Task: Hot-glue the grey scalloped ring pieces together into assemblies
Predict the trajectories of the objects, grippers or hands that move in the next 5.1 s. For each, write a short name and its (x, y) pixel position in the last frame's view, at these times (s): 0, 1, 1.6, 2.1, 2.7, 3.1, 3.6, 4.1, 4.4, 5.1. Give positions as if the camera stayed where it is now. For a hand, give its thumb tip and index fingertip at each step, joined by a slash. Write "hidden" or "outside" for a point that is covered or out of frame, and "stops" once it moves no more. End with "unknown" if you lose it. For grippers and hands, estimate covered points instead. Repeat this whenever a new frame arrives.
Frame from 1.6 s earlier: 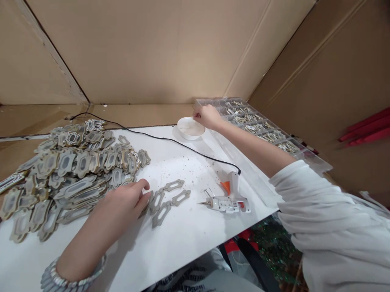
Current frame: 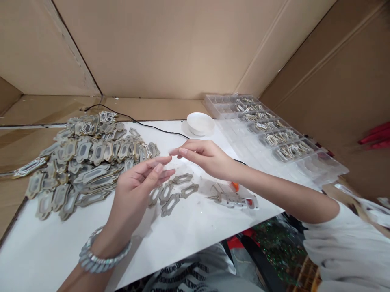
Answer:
left hand: (166, 164)/(169, 160) (154, 157)/(154, 151) (156, 158)/(155, 152) (175, 170)/(176, 170) (178, 179)/(181, 179) (167, 172)/(170, 170) (167, 173)/(170, 171) (174, 176)/(175, 172) (179, 182)/(182, 172) (152, 163)/(145, 148)
right hand: (175, 151)/(169, 160) (185, 173)/(192, 179) (184, 174)/(194, 177) (169, 166)/(170, 167) (174, 173)/(181, 176) (195, 177)/(199, 180) (192, 187)/(200, 189) (187, 171)/(190, 173) (174, 178)/(178, 180) (176, 179)/(178, 185)

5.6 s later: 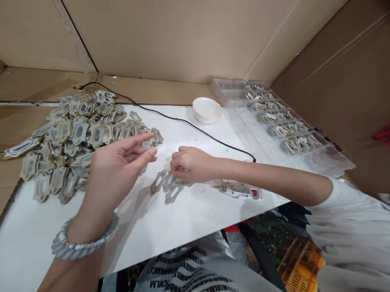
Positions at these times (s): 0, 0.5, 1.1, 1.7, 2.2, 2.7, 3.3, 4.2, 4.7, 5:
left hand: (158, 150)/(152, 135) (160, 153)/(154, 137) (167, 161)/(158, 133) (162, 152)/(154, 135) (160, 151)/(153, 139) (163, 152)/(156, 142) (171, 158)/(164, 149) (157, 149)/(150, 141) (159, 155)/(158, 145) (158, 156)/(157, 151)
right hand: (175, 172)/(178, 178) (169, 161)/(171, 161) (159, 156)/(162, 160) (163, 141)/(168, 143) (181, 120)/(187, 121) unknown

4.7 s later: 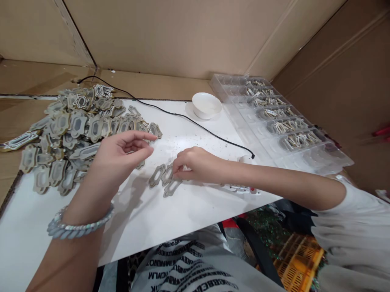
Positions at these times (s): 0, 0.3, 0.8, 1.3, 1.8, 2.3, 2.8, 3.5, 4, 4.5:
white hot glue gun: (240, 188) (240, 188) (240, 188) (240, 188) (240, 188) (240, 188) (240, 188) (240, 188) (238, 182) (312, 123)
grey scalloped ring piece: (157, 176) (157, 176) (157, 176) (157, 176) (157, 176) (157, 175) (157, 172) (157, 168) (157, 159) (164, 152)
left hand: (157, 148)/(156, 139) (155, 149)/(155, 145) (160, 157)/(158, 156) (163, 164)/(160, 165) (162, 172)/(159, 174) (162, 171)/(159, 175) (165, 176)/(150, 172) (150, 174)/(144, 170) (155, 165)/(149, 162) (153, 161)/(152, 150)
right hand: (174, 177)/(176, 180) (181, 184)/(178, 189) (182, 188)/(172, 190) (183, 187)/(172, 188) (195, 170)/(183, 168) (234, 152)/(220, 147) (261, 154)/(248, 147) (256, 171)/(235, 165) (240, 169)/(229, 169) (248, 140)/(237, 138)

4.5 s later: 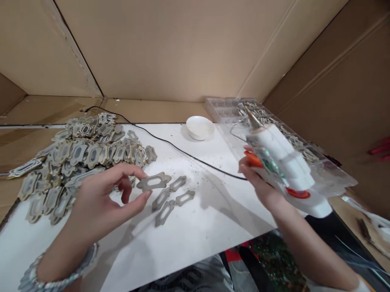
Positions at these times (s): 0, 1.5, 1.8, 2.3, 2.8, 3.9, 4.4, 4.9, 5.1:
white hot glue gun: (282, 162) (207, 200) (192, 201) (193, 200) (189, 198) (189, 199) (189, 200) (190, 187) (201, 175)
grey scalloped ring piece: (154, 182) (131, 167) stops
left hand: (145, 189)/(144, 179) (134, 168)/(130, 172) (134, 171)/(129, 174) (134, 171)/(130, 173) (135, 171)/(130, 175) (135, 172)/(129, 176) (136, 172)/(130, 176) (138, 169)/(131, 173) (139, 166)/(130, 171)
right hand: (237, 166)/(228, 163) (198, 182)/(190, 184) (193, 186)/(183, 191) (195, 187)/(183, 189) (192, 188)/(184, 188) (195, 183)/(190, 187) (193, 188)/(188, 191) (204, 184)/(194, 182) (208, 180)/(200, 176)

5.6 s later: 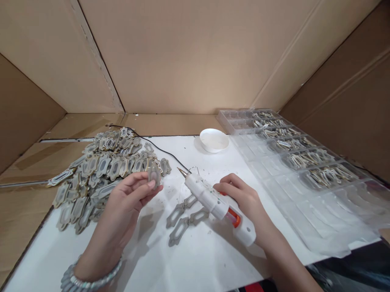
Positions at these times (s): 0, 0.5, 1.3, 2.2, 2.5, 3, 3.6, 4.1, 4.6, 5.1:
white hot glue gun: (219, 207) (225, 206) (212, 221) (214, 222) (214, 222) (214, 222) (214, 221) (211, 213) (217, 191) (217, 186)
grey scalloped ring piece: (154, 176) (151, 175) (156, 176) (159, 178) (159, 179) (159, 179) (159, 178) (158, 177) (123, 204) (122, 211)
left hand: (158, 181)/(149, 180) (148, 175)/(149, 172) (155, 179)/(149, 183) (158, 185)/(151, 186) (158, 185)/(153, 185) (159, 185)/(153, 185) (159, 184)/(151, 185) (158, 183)/(150, 183) (128, 200)/(124, 204) (148, 211)/(145, 210)
right hand: (223, 201)/(211, 197) (221, 202)/(211, 197) (209, 220)/(203, 216) (209, 223)/(208, 217) (211, 222)/(210, 217) (210, 219)/(211, 218) (210, 219)/(210, 217) (217, 212)/(210, 209) (219, 198)/(211, 190) (220, 191)/(212, 186)

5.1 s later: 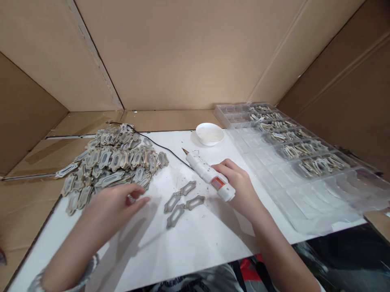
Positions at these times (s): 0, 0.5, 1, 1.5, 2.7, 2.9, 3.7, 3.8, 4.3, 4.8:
white hot glue gun: (210, 174) (210, 174) (210, 175) (211, 175) (214, 205) (213, 204) (210, 203) stops
grey scalloped ring piece: (172, 202) (174, 196) (172, 200) (169, 195) (156, 167) stops
left hand: (146, 198)/(144, 198) (171, 200)/(172, 192) (160, 212)/(175, 197) (165, 199)/(171, 195) (153, 178)/(156, 178) (154, 177)/(157, 179) stops
right hand: (212, 179)/(205, 175) (212, 179)/(205, 174) (213, 179)/(205, 174) (213, 180)/(206, 173) (208, 192)/(198, 191) (208, 192)/(199, 192) (207, 188)/(204, 194) (206, 191)/(203, 194) (208, 193)/(203, 195) (208, 198)/(201, 195)

